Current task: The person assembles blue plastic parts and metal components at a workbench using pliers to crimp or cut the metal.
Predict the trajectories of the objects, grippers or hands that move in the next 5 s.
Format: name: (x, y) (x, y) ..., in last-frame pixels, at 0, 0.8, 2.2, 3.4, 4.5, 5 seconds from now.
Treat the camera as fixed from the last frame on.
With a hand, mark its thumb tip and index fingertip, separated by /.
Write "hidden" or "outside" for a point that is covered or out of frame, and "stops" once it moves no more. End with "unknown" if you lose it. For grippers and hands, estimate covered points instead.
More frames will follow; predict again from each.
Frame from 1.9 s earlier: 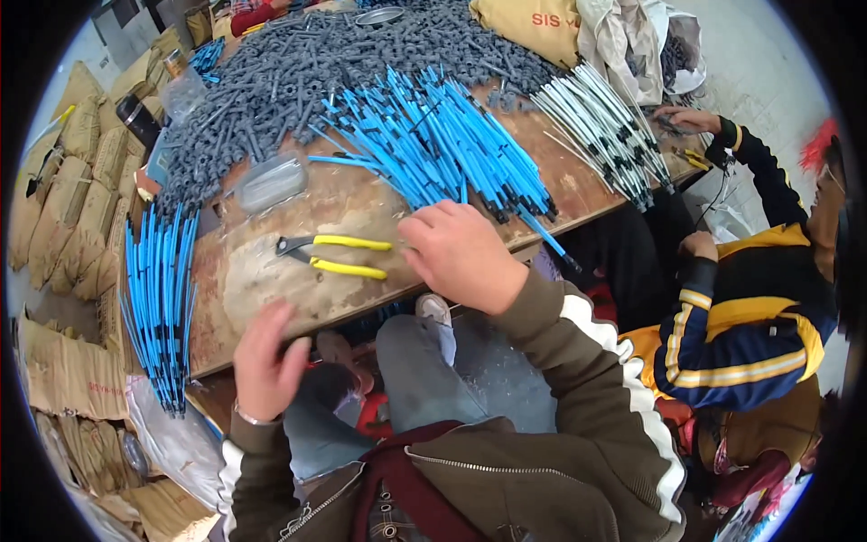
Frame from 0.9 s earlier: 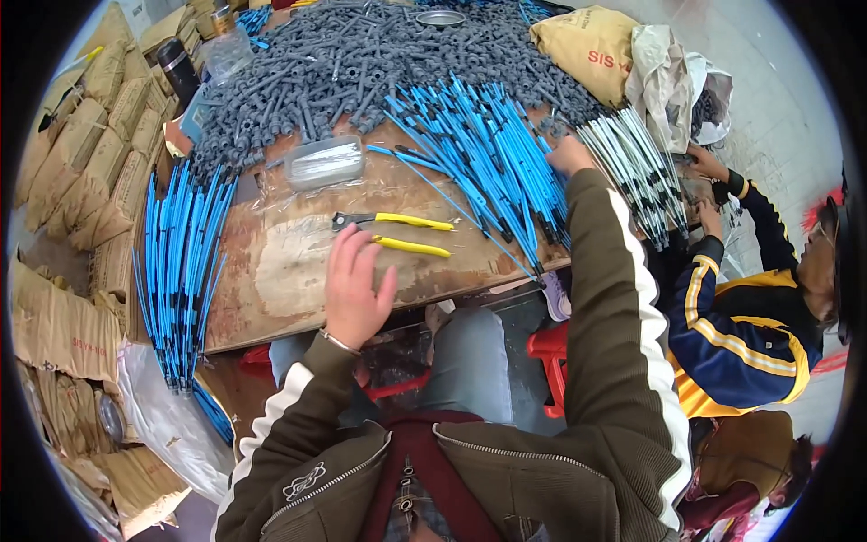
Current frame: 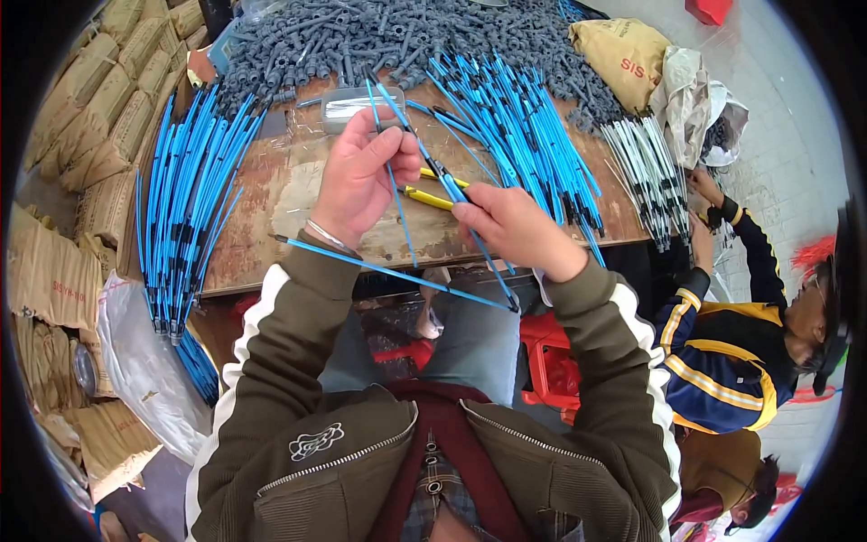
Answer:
bundle of blue umbrella ribs: (444, 183) (402, 222) (399, 221) (399, 208) (386, 208) (387, 209)
left hand: (388, 125)/(399, 123) (383, 154)/(394, 149) (370, 193)/(386, 177) (369, 154)/(382, 141) (338, 152)/(355, 148) (355, 153)/(374, 143)
right hand: (461, 201)/(465, 206) (541, 60)/(532, 64) (498, 143)/(504, 146) (428, 194)/(421, 171) (504, 70)/(504, 70) (430, 195)/(446, 202)

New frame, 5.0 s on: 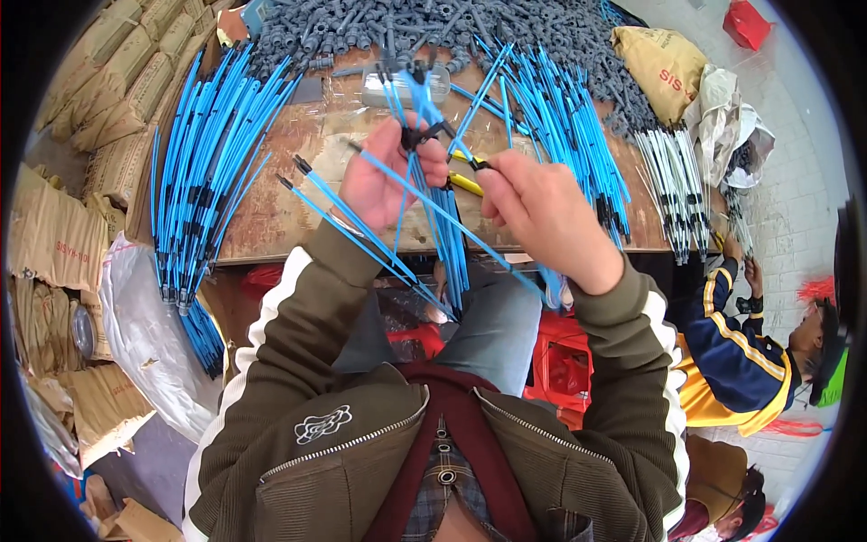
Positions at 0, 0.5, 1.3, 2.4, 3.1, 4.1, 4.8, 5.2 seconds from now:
bundle of blue umbrella ribs: (431, 190) (428, 184) (449, 202) (448, 226) (435, 206) (429, 191) (431, 187) (426, 184)
left hand: (401, 128)/(421, 120) (398, 170)/(417, 156) (434, 157)/(434, 122) (445, 168)/(451, 143) (419, 158)/(429, 143) (391, 143)/(410, 129) (407, 173)/(425, 151) (383, 177)/(402, 158)
right hand: (479, 181)/(493, 190) (505, 74)/(519, 84) (483, 203)/(487, 189) (452, 182)/(468, 178) (538, 82)/(537, 82) (459, 173)/(474, 168) (526, 79)/(526, 77) (510, 93)/(516, 86)

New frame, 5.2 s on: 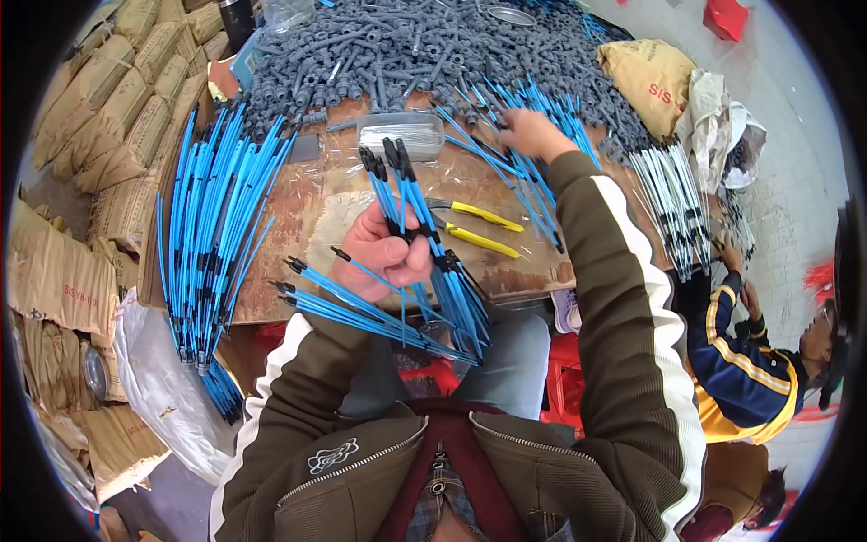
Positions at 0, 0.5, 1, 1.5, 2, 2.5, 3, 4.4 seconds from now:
bundle of blue umbrella ribs: (428, 251) (432, 261) (454, 319) (420, 313) (424, 420) (407, 321) hidden (405, 318)
left hand: (386, 247)/(402, 227) (421, 229)/(433, 216) (474, 317)/(477, 300) (429, 277)/(424, 251) (443, 401)/(451, 390) (416, 307)/(422, 294) unknown
right hand: (503, 130)/(509, 121) (602, 25)/(589, 26) (494, 326)/(490, 313) (485, 295)/(490, 264) (414, 371)/(393, 345) (421, 133)/(419, 124) (395, 120)/(400, 115) (461, 273)/(446, 264)

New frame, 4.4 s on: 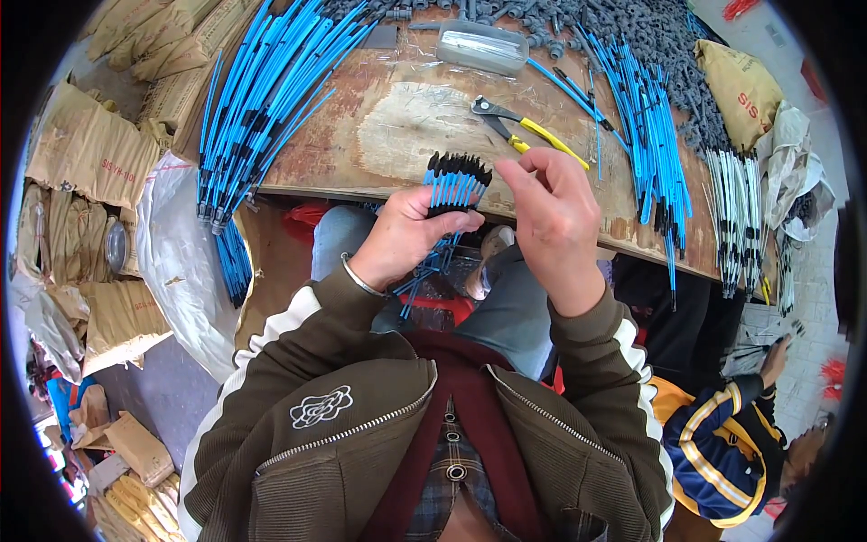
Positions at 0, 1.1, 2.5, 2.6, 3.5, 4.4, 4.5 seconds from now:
bundle of blue umbrella ribs: (447, 217) (443, 221) (437, 227) stops
thin metal wire: (490, 168) (478, 159) (458, 164) (459, 164) hidden (424, 209) (427, 210)
left hand: (466, 218)/(476, 196) (457, 213)/(470, 197) (455, 220)/(470, 206) (455, 220)/(470, 205) (446, 232)/(458, 218) stops
right hand: (521, 178)/(509, 161) (503, 163)/(495, 152) (493, 180)/(472, 160) (493, 180)/(472, 160) (515, 89)/(517, 56) (517, 198)/(517, 188) (519, 203)/(520, 194)

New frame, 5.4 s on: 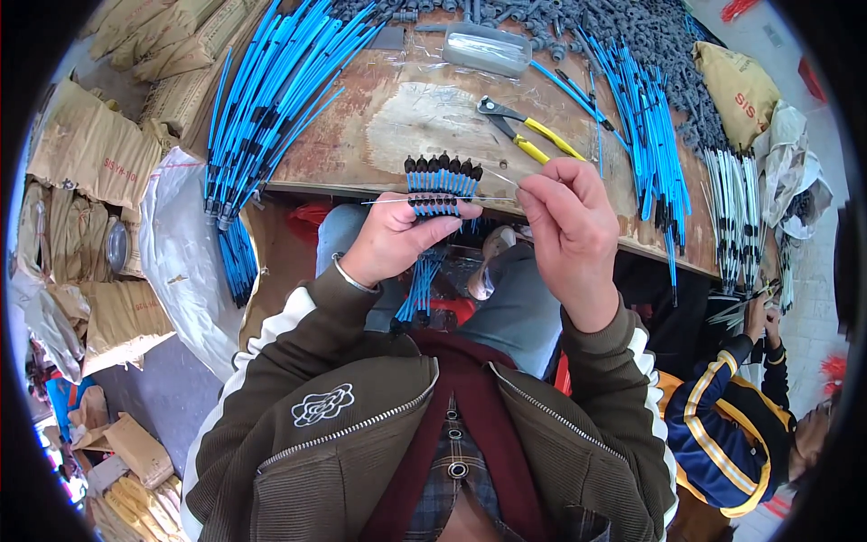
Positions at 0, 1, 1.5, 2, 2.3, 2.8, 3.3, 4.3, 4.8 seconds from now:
thin metal wire: (507, 180) (495, 168) (493, 173) (490, 173) (480, 177) (480, 175) (473, 169) (457, 182) (445, 182)
right hand: (527, 196)/(530, 183) (522, 188)/(515, 173) (507, 189)/(507, 175) (504, 195)/(503, 176) (503, 200)/(497, 178) (509, 200)/(502, 178) (500, 183)/(490, 166) (487, 200)/(475, 176) (472, 205)/(461, 170)

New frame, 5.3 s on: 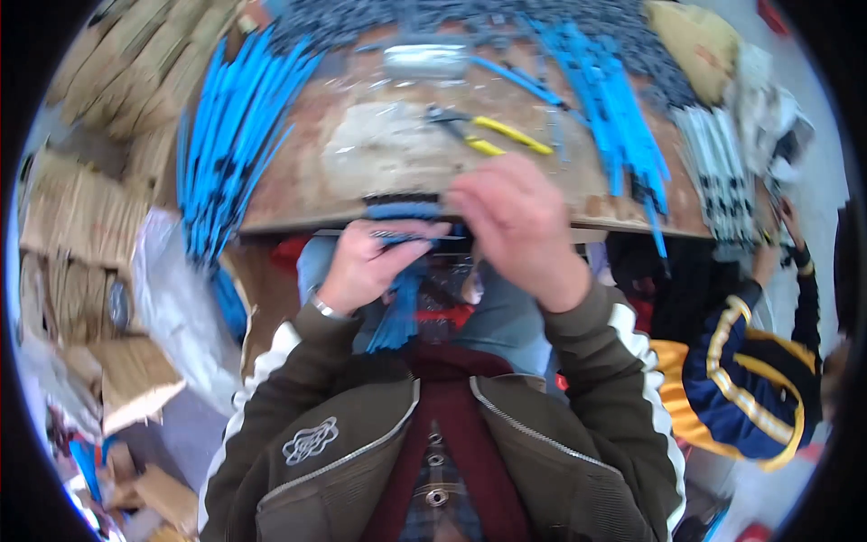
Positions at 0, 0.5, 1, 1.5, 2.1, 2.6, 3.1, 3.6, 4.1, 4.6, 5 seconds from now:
bundle of blue umbrella ribs: (402, 247) (321, 180) (372, 296) (387, 262) (392, 265) (395, 278) (396, 279) (387, 274) (382, 270) (377, 260) (378, 258)
thin metal wire: (373, 283) (360, 342) (348, 405) (375, 371) (389, 359) (390, 378) (391, 380) (369, 369) (366, 360) (362, 343) (363, 333)
thin metal wire: (368, 262) (363, 317) (359, 367) (400, 314) (408, 302) (405, 322) (410, 326) (385, 317) (383, 309) (383, 295) (385, 285)
thin metal wire: hidden hidden hidden hidden hidden (471, 184) (463, 177) (444, 169) (431, 166) (420, 160) (411, 155)
left hand: (416, 246)/(431, 230) (293, 141)/(305, 118) (382, 306)/(396, 291) (375, 305)/(392, 285) (379, 305)/(395, 289) (390, 315)/(393, 294) (399, 317)/(404, 295) (387, 314)/(386, 305) (385, 306)/(387, 300) (387, 295)/(391, 283) (386, 296)/(398, 271)
right hand: (458, 200)/(457, 186) (465, 226)/(483, 185) (517, 173)/(520, 148) (418, 45)/(418, 40) (434, 84)/(430, 81) (495, 198)/(486, 188) (488, 187)/(478, 177) (472, 177)/(459, 168) (457, 173)/(443, 165) (446, 165)/(433, 158) (435, 159)/(425, 152)

